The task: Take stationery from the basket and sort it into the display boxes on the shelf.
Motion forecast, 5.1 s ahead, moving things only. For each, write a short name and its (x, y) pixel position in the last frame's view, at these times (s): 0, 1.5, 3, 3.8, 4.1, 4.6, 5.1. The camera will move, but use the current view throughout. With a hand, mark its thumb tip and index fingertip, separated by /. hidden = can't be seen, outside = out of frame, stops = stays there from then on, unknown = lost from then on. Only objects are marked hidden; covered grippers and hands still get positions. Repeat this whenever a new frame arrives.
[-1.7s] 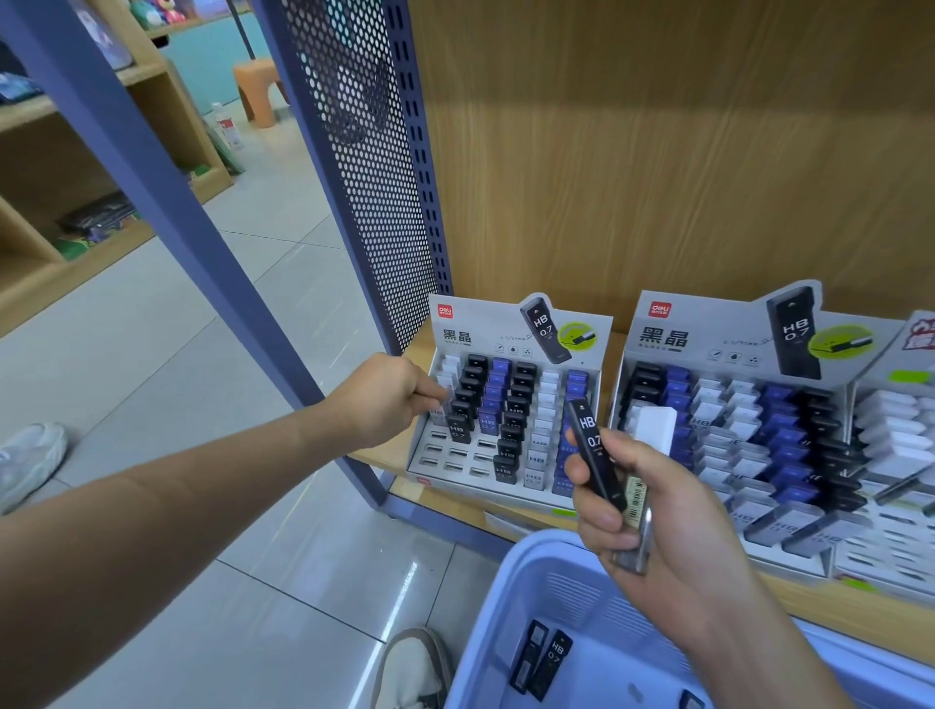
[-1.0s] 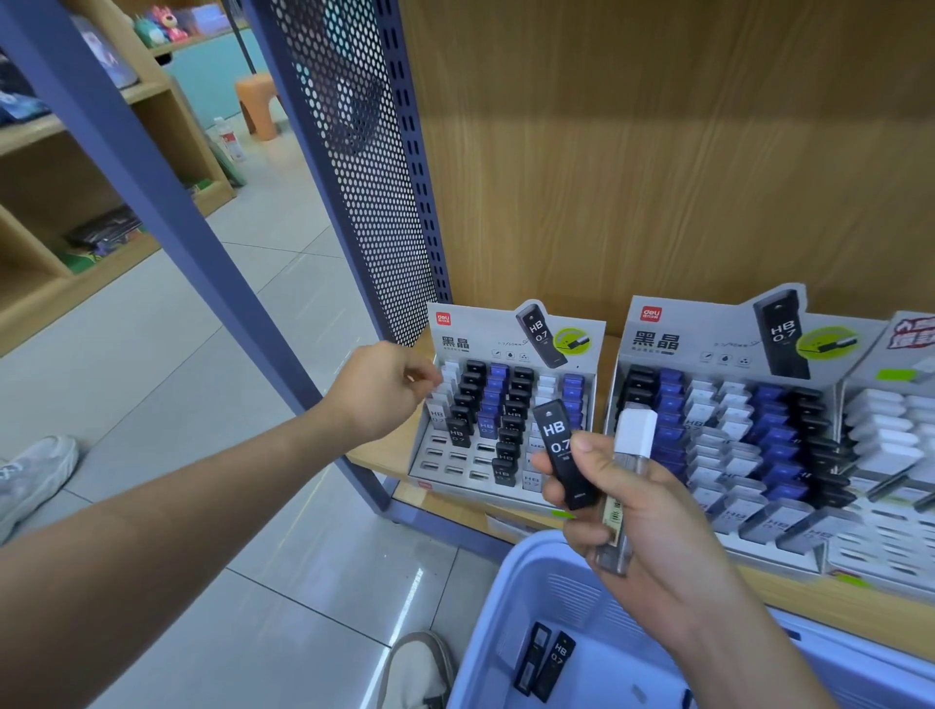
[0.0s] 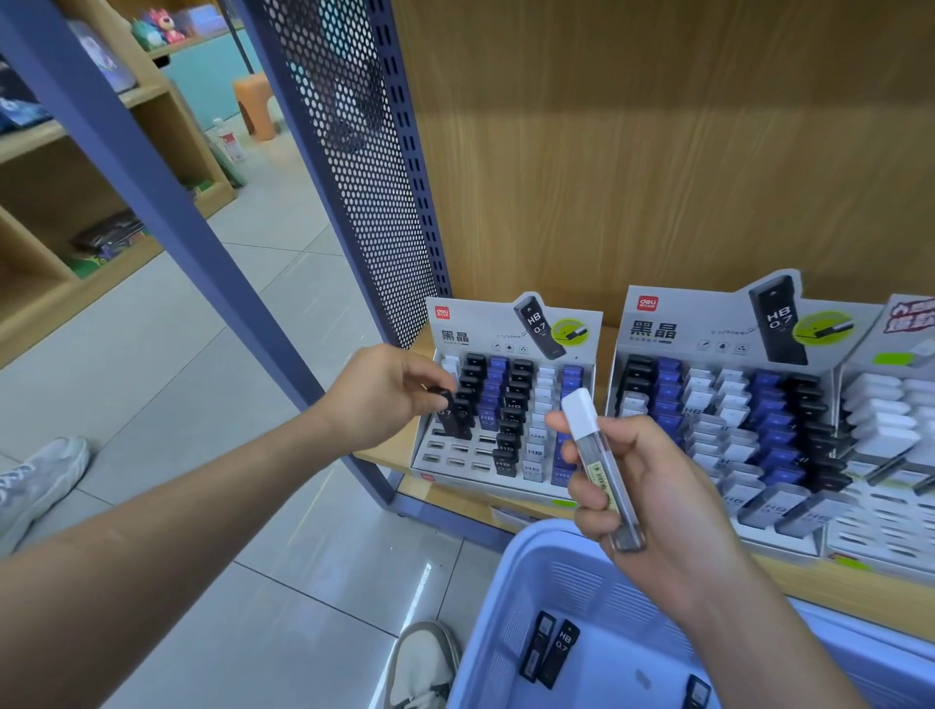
black HB 0.7 lead case: (450, 414) (458, 438) stops
clear lead case with white cap: (602, 468) (597, 474) outside outside outside stops
left hand: (446, 400)/(458, 389) (486, 395)/(512, 371) outside outside outside outside (812, 624)/(843, 647)
right hand: (583, 427)/(538, 425) (589, 427)/(556, 454) outside outside outside outside outside

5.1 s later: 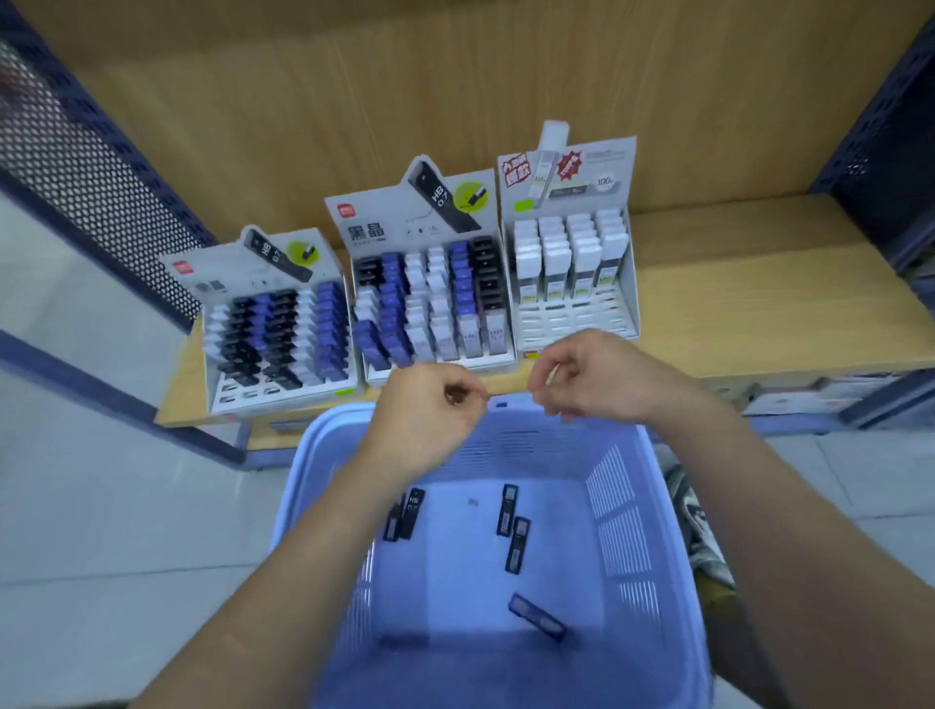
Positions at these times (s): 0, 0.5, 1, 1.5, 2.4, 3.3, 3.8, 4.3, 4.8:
purple lead case: (538, 617) (538, 617) (437, 527) (444, 506) (435, 495) (344, 432) (387, 410) (349, 365) (273, 333)
black HB 0.7 lead case: (412, 513) (412, 513) (412, 513) (441, 508) (446, 488) (427, 456) (443, 467) (426, 422) (377, 363)
black HB 0.7 lead case: (393, 519) (393, 519) (393, 519) (413, 504) hidden (391, 465) (404, 472) (424, 433) (382, 384)
black HB 0.7 lead case: (507, 510) (507, 510) (507, 510) (484, 499) (470, 492) (537, 463) (473, 429) (442, 391) (394, 341)
black HB 0.7 lead case: (517, 544) (517, 544) (517, 544) (517, 544) (483, 551) (550, 483) (488, 472) hidden hidden
left hand: (472, 398)/(490, 404) (506, 602)/(515, 598) (422, 539)/(418, 523) (441, 524)/(428, 491) (450, 495)/(458, 484) (389, 411)/(393, 409) (433, 416)/(410, 419) (383, 384)/(375, 369) (288, 338)/(318, 304)
right hand: (544, 396)/(538, 400) (549, 538)/(533, 530) (493, 539)/(518, 513) (509, 529)/(493, 489) (459, 523)/(455, 521) (482, 446)/(491, 476) (424, 414)/(402, 426) (368, 378)/(373, 378) (320, 321)/(325, 316)

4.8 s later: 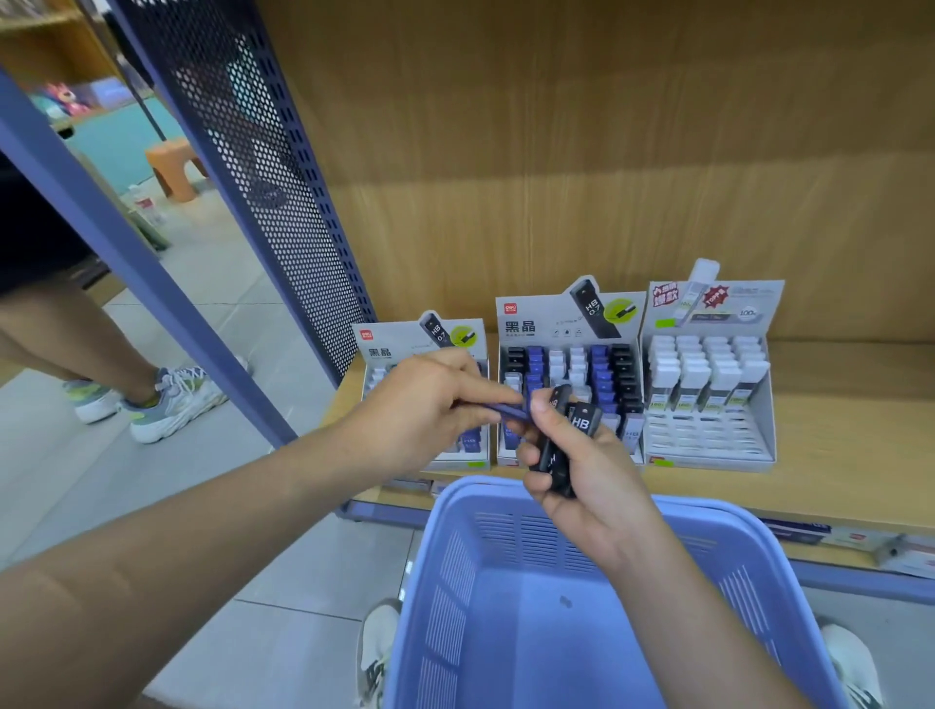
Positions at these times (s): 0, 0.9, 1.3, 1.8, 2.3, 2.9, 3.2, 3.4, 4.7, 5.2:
purple lead case: (507, 411) (405, 402) (408, 412) stops
black HB 0.7 lead case: (558, 446) (477, 424) (477, 432) (470, 440) (466, 436) (384, 419) (387, 431) (382, 433) hidden (384, 437)
black HB 0.7 lead case: (560, 465) (493, 456) (492, 460) (495, 466) (497, 455) (479, 454) (474, 446) (479, 447) (470, 425) (423, 389)
black HB 0.7 lead case: (580, 430) (508, 427) (511, 437) (503, 445) (505, 434) (498, 449) (495, 449) (498, 450) (500, 439) (495, 447)
black HB 0.7 lead case: hidden hidden hidden hidden hidden (510, 429) (508, 432) (509, 432) (512, 428) (505, 454)
left hand: (495, 413)/(525, 390) (399, 391)/(405, 382) (406, 404)/(410, 393) (396, 403)/(405, 409) (461, 411)/(466, 404) (382, 410)/(386, 398) (385, 424)/(393, 416) (382, 422)/(390, 415) (456, 443)/(454, 430) (400, 377)/(404, 370)
right hand: (525, 404)/(522, 399) (468, 411)/(460, 406) (475, 421)/(458, 412) (463, 436)/(466, 418) (459, 424)/(469, 415) (463, 433)/(452, 424) (465, 421)/(454, 420) (466, 426)/(453, 428) (459, 426)/(470, 426) (475, 429)/(462, 421)

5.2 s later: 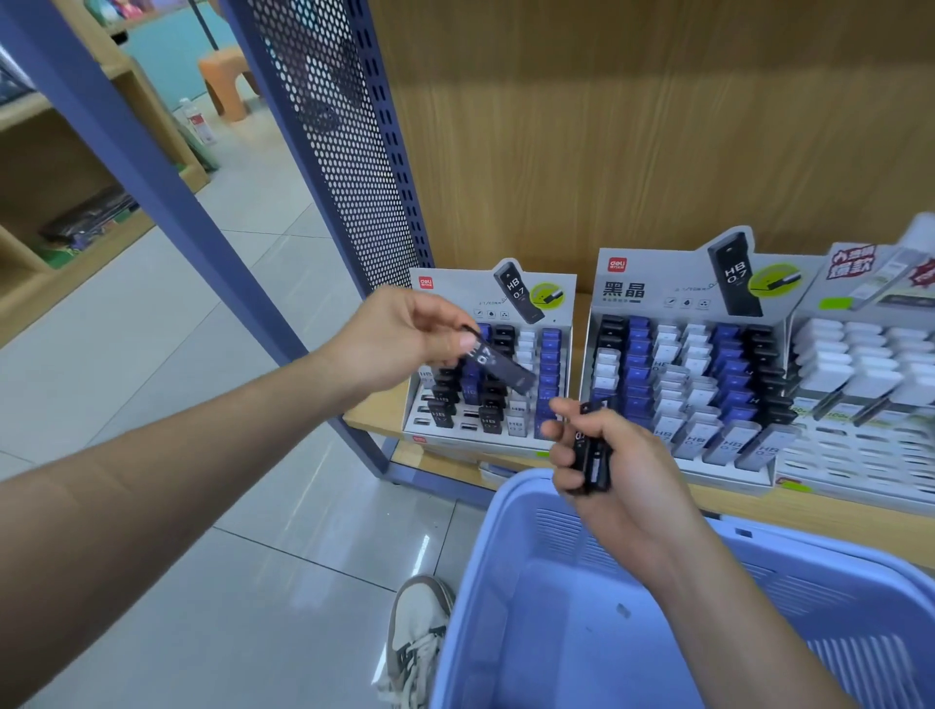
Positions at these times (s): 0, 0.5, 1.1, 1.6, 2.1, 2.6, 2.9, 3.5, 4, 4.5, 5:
black HB 0.7 lead case: (500, 364) (438, 383) (464, 413) stops
black HB 0.7 lead case: (586, 447) (574, 426) (565, 428) (553, 424) (550, 404) (454, 364) (460, 389) (468, 395) stops
black HB 0.7 lead case: (599, 459) (606, 434) (595, 471) (601, 426) (618, 412) (590, 437) (582, 433) (565, 437) (562, 431) (558, 437) (412, 367)
left hand: (471, 345)/(477, 335) (428, 365)/(434, 353) (467, 407)/(475, 395) (482, 385)/(489, 381) (524, 407)/(526, 397) (452, 347)/(461, 332) (463, 380)/(473, 366) (463, 383)/(480, 377) (468, 379)/(484, 382) (539, 409)/(566, 397) (411, 351)/(407, 343)
right hand: (563, 422)/(544, 408) (566, 401)/(538, 401) (563, 416)/(527, 422) (557, 413)/(538, 428) (557, 410)/(556, 422) (571, 413)/(548, 406) (571, 413)/(543, 413) (555, 433)/(548, 413) (556, 433)/(557, 412) (555, 423)/(537, 383) (541, 409)/(518, 403)

